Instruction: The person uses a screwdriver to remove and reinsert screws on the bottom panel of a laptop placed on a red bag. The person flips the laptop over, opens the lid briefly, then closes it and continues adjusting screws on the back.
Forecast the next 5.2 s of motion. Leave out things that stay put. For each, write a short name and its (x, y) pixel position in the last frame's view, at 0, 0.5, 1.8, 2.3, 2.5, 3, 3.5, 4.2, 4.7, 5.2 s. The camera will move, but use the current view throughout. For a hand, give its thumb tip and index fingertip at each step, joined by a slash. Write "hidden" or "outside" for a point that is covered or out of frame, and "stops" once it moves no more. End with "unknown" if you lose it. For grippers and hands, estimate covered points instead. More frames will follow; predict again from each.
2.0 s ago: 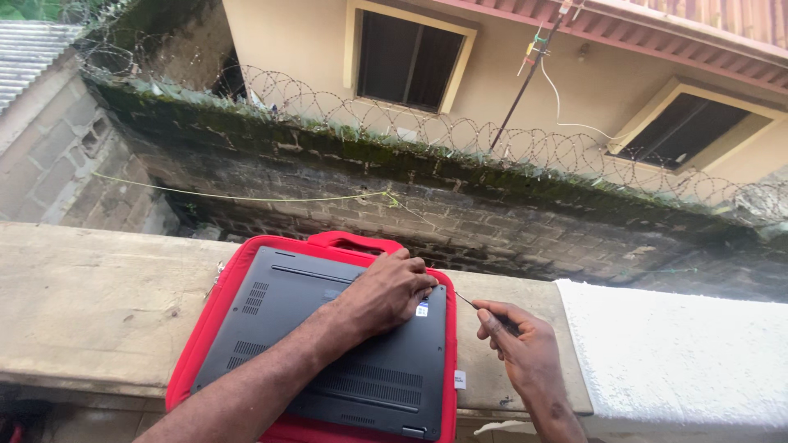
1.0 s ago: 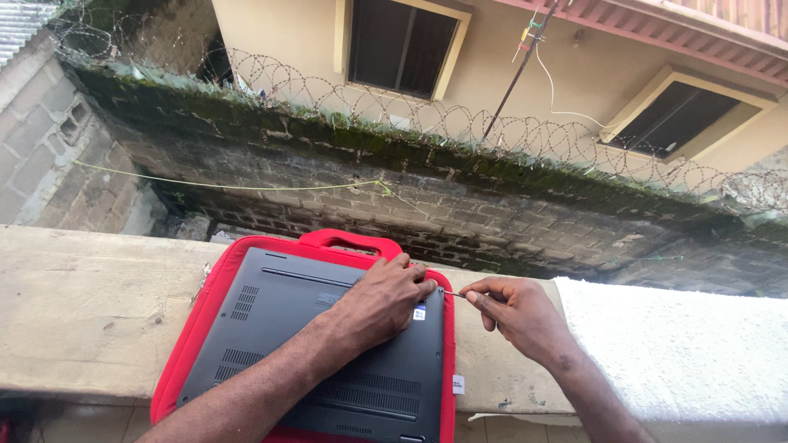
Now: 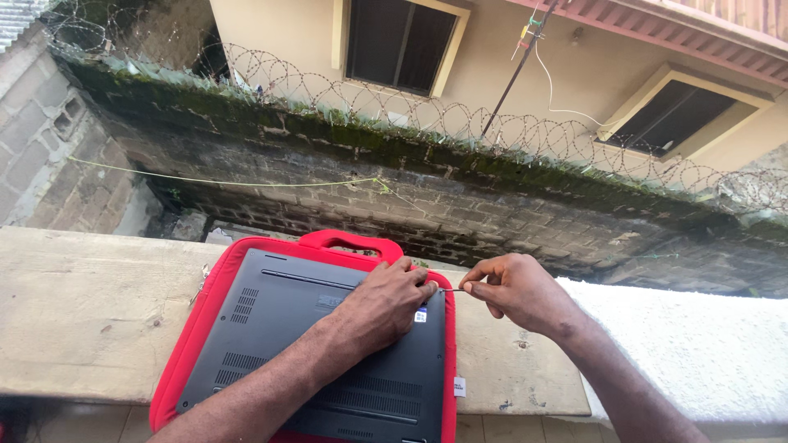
small yellow-handled screwdriver: (474, 288) (474, 287) (469, 284) (456, 283) (448, 278) stops
left hand: (410, 306)/(431, 285) (407, 308)/(430, 283) (409, 311)/(431, 285) (411, 310)/(427, 286) (416, 310)/(424, 290) (428, 291)/(425, 294) (437, 290)/(433, 284) (434, 288)/(435, 291) stops
right hand: (465, 286)/(465, 290) (464, 285)/(462, 285) (455, 289)/(456, 284) (454, 284)/(451, 283) (450, 282)/(440, 282) (442, 237)/(440, 239) (425, 258)/(445, 258) (447, 250)/(440, 248) (459, 269)/(442, 254) (439, 266)/(437, 248)

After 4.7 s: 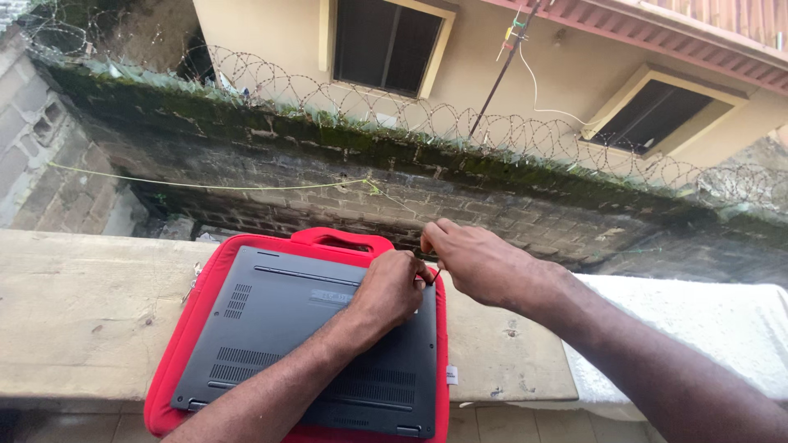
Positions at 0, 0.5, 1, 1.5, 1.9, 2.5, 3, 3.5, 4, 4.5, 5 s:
right hand: (448, 260)/(431, 246) (428, 258)/(427, 241) (439, 267)/(440, 256) (431, 254)/(426, 251) (431, 261)/(433, 253) (434, 265)/(425, 256) (437, 255)/(430, 249) (429, 267)/(418, 250) (432, 261)/(423, 243) (437, 262)/(421, 249) (433, 268)/(419, 250)

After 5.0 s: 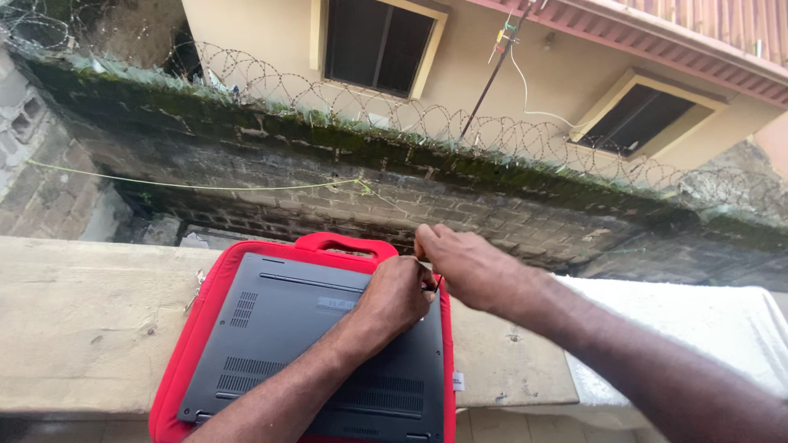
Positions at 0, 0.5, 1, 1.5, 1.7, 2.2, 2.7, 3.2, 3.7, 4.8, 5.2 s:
small yellow-handled screwdriver: (441, 279) (440, 275) (442, 274) (442, 278) (445, 276) (469, 263) (520, 324) (531, 336) stops
left hand: (429, 295)/(427, 287) (427, 293)/(428, 287) (425, 295)/(426, 286) (422, 295)/(429, 290) (421, 295)/(428, 287) (418, 296)/(429, 289) (415, 309)/(423, 286) (455, 384)/(443, 314) (285, 325)/(256, 265) outside/(189, 369) outside/(196, 380)
right hand: (441, 272)/(426, 253) (429, 258)/(424, 247) (435, 270)/(432, 255) (436, 274)/(433, 256) (444, 267)/(439, 254) (468, 265)/(459, 269) (509, 342)/(515, 327) (475, 349)/(486, 319) (382, 319)/(423, 275) (359, 437)/(408, 376) (398, 419)/(442, 360)

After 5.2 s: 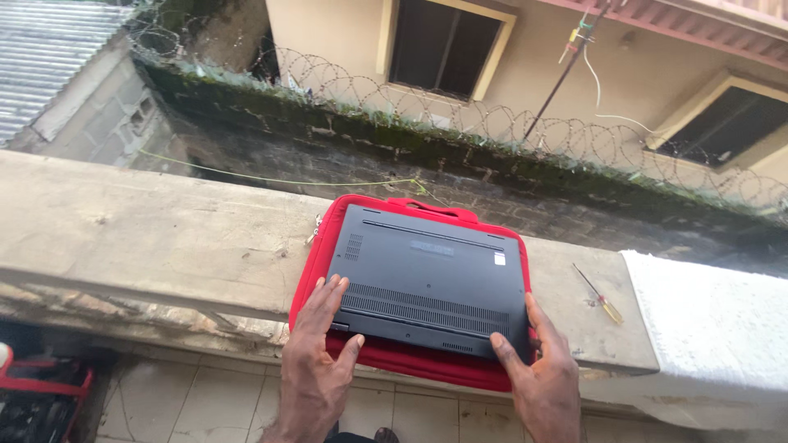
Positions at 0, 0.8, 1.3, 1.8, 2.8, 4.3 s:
dark gray Dell laptop: (425, 281) (435, 280) (468, 254) (438, 289) (429, 288) (400, 159)
left hand: (363, 341)/(345, 280) (435, 245)/(427, 214) (443, 211)/(431, 201) (403, 323)/(417, 332) (355, 342)/(360, 350) (440, 306)/(422, 272)
right hand: (494, 335)/(531, 294) (501, 378)/(482, 358) (537, 302)/(548, 269) (440, 210)/(430, 191) (504, 261)/(504, 243) (384, 261)/(387, 159)

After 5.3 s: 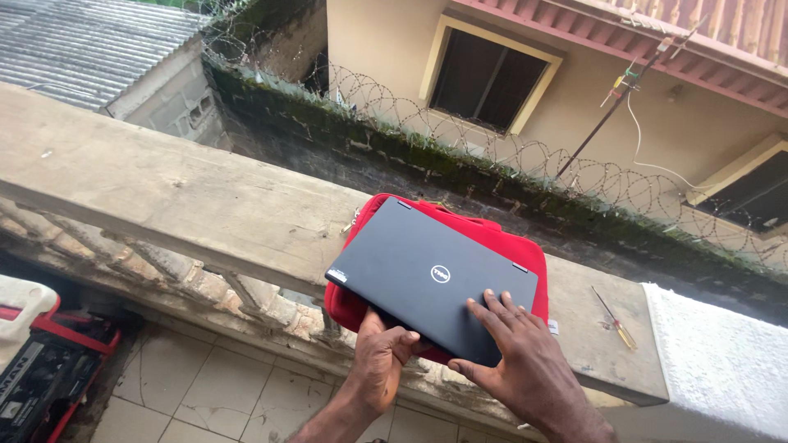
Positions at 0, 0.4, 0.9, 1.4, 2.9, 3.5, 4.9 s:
dark gray Dell laptop: (437, 277) (432, 273) (438, 278) (446, 239) (460, 235) (460, 235) (438, 277)
left hand: (413, 334)/(405, 293) (408, 332)/(383, 280) (412, 315)/(384, 283) (405, 315)/(384, 284) (409, 307)/(394, 278) (411, 306)/(393, 281) (396, 313)/(395, 282)
right hand: (453, 368)/(471, 299) (451, 363)/(466, 313) (476, 340)/(479, 285) (557, 140)/(565, 165) (603, 169)/(579, 165) (625, 184)/(607, 173) (482, 368)/(495, 334)

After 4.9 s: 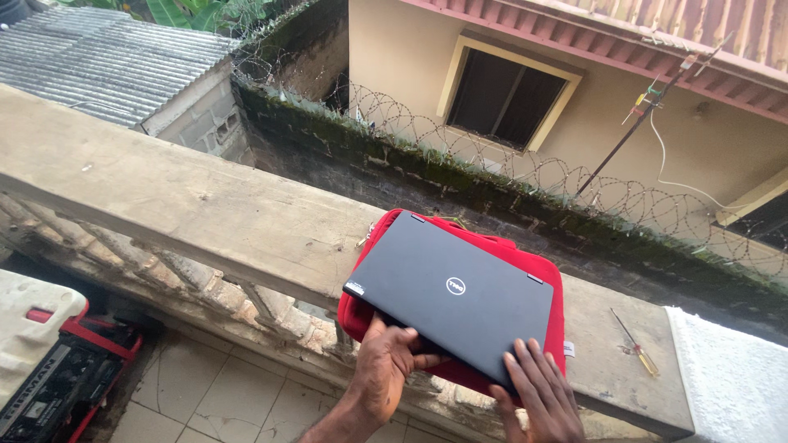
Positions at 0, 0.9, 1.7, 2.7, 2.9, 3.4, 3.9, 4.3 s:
dark gray Dell laptop: (452, 293) (545, 215) (470, 294) (458, 294) (464, 303) stops
small yellow-handled screwdriver: (637, 346) (637, 346) (637, 346) (637, 346) (637, 346) (646, 332) (534, 271) (495, 259)
left hand: (409, 328)/(409, 296) (451, 295)/(435, 269) (403, 259)/(399, 233) (444, 272)/(450, 259) (460, 295)/(484, 284) (465, 289)/(483, 281) (460, 286)/(466, 270) (457, 288)/(463, 273)
right hand: (496, 388)/(509, 354) (556, 271)/(570, 258) (583, 345)/(583, 327) (540, 334)/(561, 332) (583, 345)/(593, 348) (637, 335)/(643, 333) (533, 286)/(533, 277) (498, 273)/(492, 264)

